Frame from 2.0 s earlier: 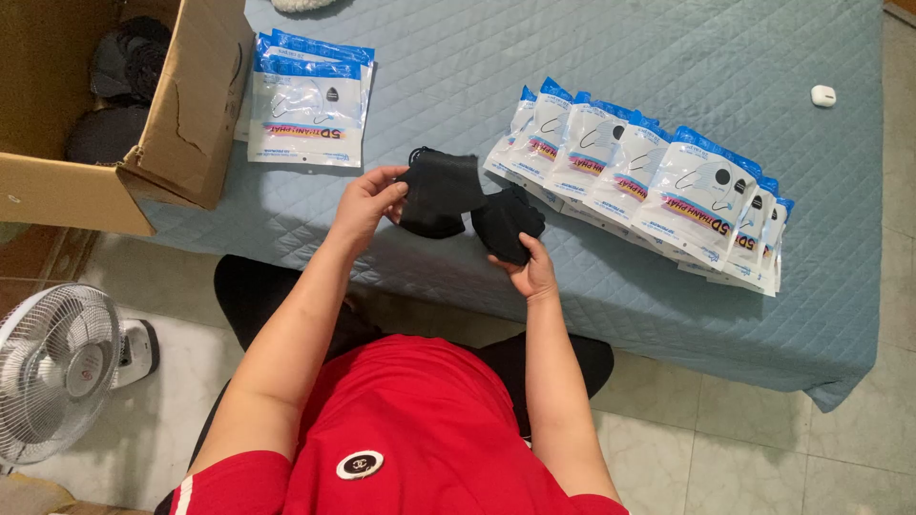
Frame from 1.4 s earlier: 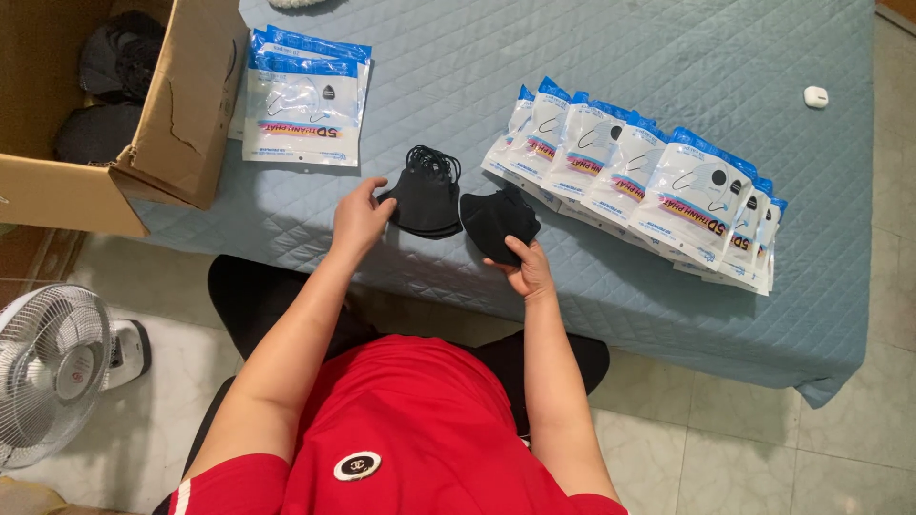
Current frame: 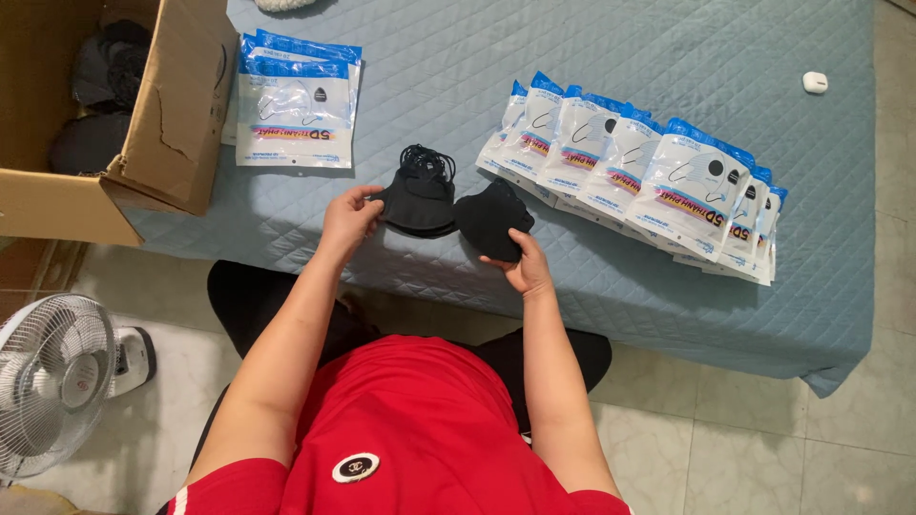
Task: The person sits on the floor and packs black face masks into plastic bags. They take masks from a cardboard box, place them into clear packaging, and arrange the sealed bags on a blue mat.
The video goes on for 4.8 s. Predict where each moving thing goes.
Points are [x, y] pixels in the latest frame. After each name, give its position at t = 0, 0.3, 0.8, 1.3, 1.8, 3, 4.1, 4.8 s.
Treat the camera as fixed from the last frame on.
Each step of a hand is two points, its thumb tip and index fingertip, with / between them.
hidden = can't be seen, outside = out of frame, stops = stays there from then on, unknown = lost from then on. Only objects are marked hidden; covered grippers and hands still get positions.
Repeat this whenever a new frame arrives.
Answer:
left hand: [379, 204]/[380, 191] [381, 202]/[372, 185] [446, 228]/[444, 208] [418, 205]/[422, 202] [382, 205]/[384, 198] [413, 211]/[416, 205] [426, 220]/[422, 198] [385, 188]/[385, 180]
right hand: [509, 230]/[503, 220] [503, 235]/[502, 222] [490, 240]/[491, 228] [502, 233]/[498, 228] [512, 232]/[503, 227] [496, 234]/[493, 232] [488, 242]/[488, 231] [501, 234]/[492, 229]

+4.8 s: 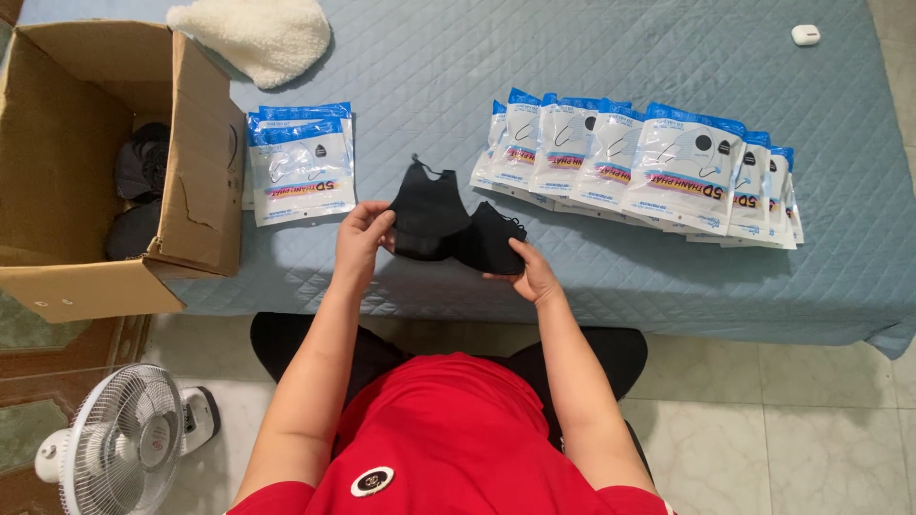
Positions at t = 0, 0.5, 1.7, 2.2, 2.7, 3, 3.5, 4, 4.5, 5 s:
left hand: [391, 215]/[390, 208] [385, 236]/[384, 226] [394, 220]/[393, 208] [390, 240]/[381, 225] [445, 252]/[440, 240] [426, 239]/[427, 232] [383, 236]/[382, 225] [430, 236]/[427, 221] [443, 248]/[441, 243] [383, 229]/[380, 219]
right hand: [507, 238]/[498, 235] [514, 238]/[503, 232] [503, 245]/[502, 232] [501, 247]/[502, 228] [486, 253]/[489, 235] [492, 247]/[491, 235] [513, 240]/[504, 236] [497, 250]/[496, 240] [492, 247]/[493, 237] [508, 243]/[512, 237]

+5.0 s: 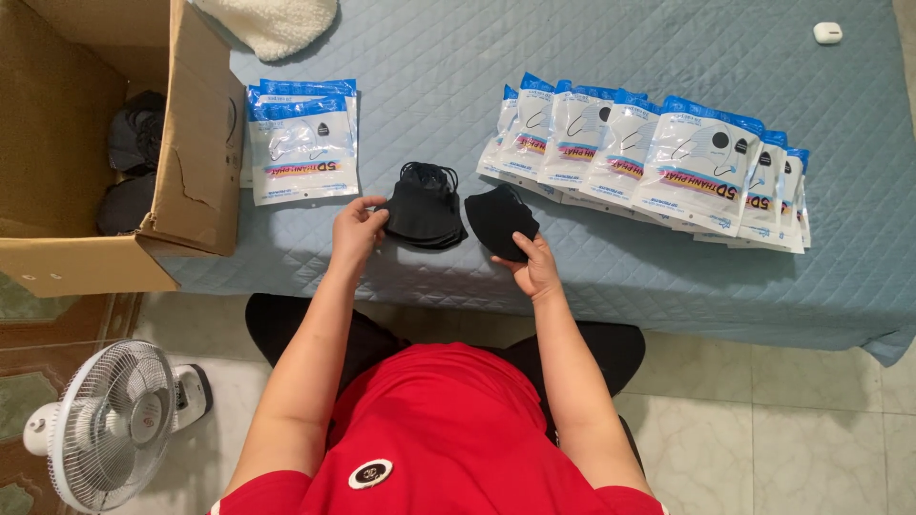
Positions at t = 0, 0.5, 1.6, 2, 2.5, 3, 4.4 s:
bunch of black face masks: [499, 222] [488, 229] [503, 221] [500, 223] [484, 234] [498, 231] [503, 226]
left hand: [385, 213]/[382, 202] [395, 214]/[388, 201] [385, 205]/[381, 200] [383, 222]/[378, 209] [448, 229]/[446, 222] [390, 198]/[388, 188] [394, 201]/[395, 192]

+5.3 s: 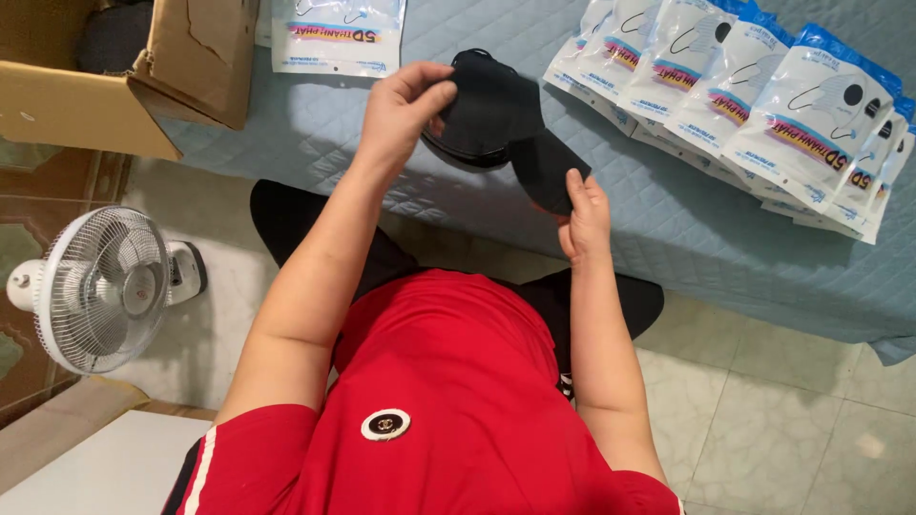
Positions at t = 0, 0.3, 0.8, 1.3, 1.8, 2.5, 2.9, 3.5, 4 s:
bunch of black face masks: [551, 172] [559, 158] [483, 129] hidden hidden hidden hidden hidden hidden
stack of black face masks: [469, 143] [469, 143] [476, 110] [472, 136] [413, 166] [339, 203] [320, 207] [332, 220] [387, 234]
blue and white plastic mask bag: [336, 31] [336, 31] [336, 31] [336, 31] [336, 31] [336, 31] [331, 15] [401, 68] [457, 152]
left hand: [450, 90]/[453, 80] [438, 115]/[432, 95] [464, 128]/[444, 112] [471, 151]/[467, 116] [441, 171]/[444, 147] [381, 202]/[377, 172] [357, 207]/[351, 178] [366, 212]/[358, 176] [414, 218]/[412, 174]
right hand: [573, 172]/[563, 166] [575, 158]/[586, 143] [475, 147]/[517, 120] [478, 152]/[517, 120] [463, 157]/[491, 108] [366, 115]/[350, 66] [366, 107]/[361, 67] [414, 122]/[431, 127] [458, 187]/[453, 189]

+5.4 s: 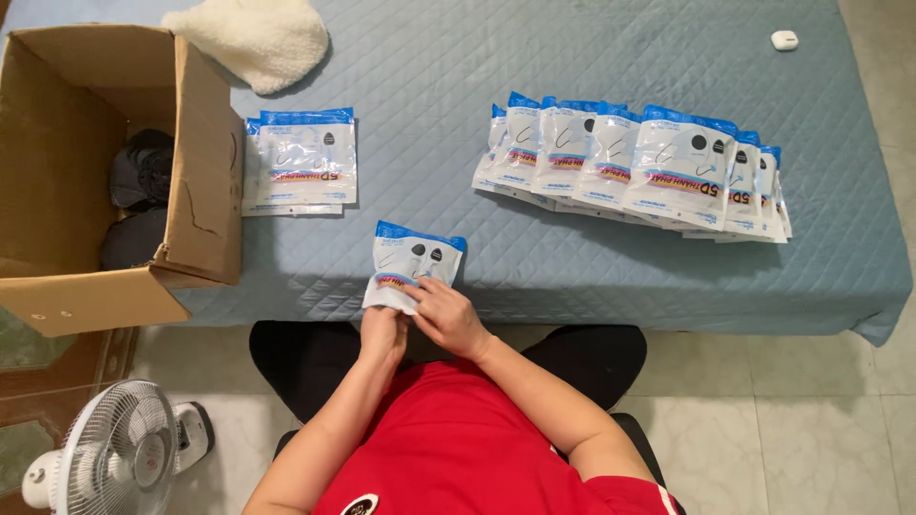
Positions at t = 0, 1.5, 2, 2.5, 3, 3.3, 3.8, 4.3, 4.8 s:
blue and white plastic mask bag: [414, 269] [424, 213] [482, 129] [492, 124] stops
bunch of black face masks: [133, 239] [133, 239] [133, 239] [133, 239] [133, 239] [133, 239] [147, 235] [106, 228] [122, 234]
left hand: [409, 298]/[397, 285] [387, 296]/[389, 284] [357, 306]/[362, 294] [181, 269]/[192, 242] [143, 194]/[146, 181] [176, 232]/[183, 221] [188, 253]/[200, 217] [164, 260]/[187, 221] [179, 266]/[211, 214]
right hand: [405, 312]/[417, 314] [451, 230]/[454, 225] [493, 151]/[519, 141] [361, 243]/[360, 213] [352, 244]/[357, 214] stops

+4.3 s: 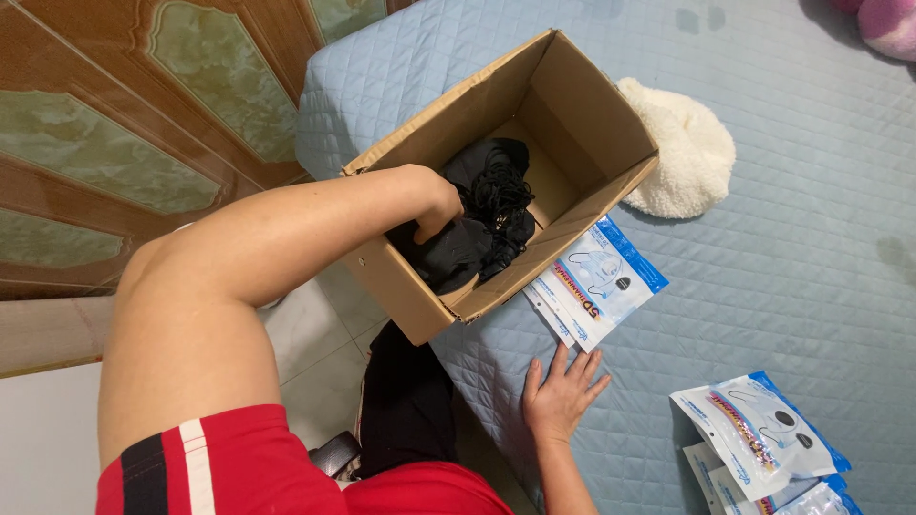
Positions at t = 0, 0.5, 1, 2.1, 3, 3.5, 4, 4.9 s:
bunch of black face masks: [449, 252] [450, 259] [446, 257] [505, 509] outside outside outside outside
left hand: [421, 240]/[460, 220] [424, 253]/[477, 229] [423, 255]/[460, 227] [530, 376]/[520, 315] outside/[607, 494] [588, 497]/[586, 485] [590, 439]/[603, 402] [611, 510]/[610, 459]
right hand: [536, 363]/[565, 343] [538, 362]/[565, 343] [538, 361]/[565, 342] [534, 435]/[503, 403] outside/[611, 514] outside outside outside

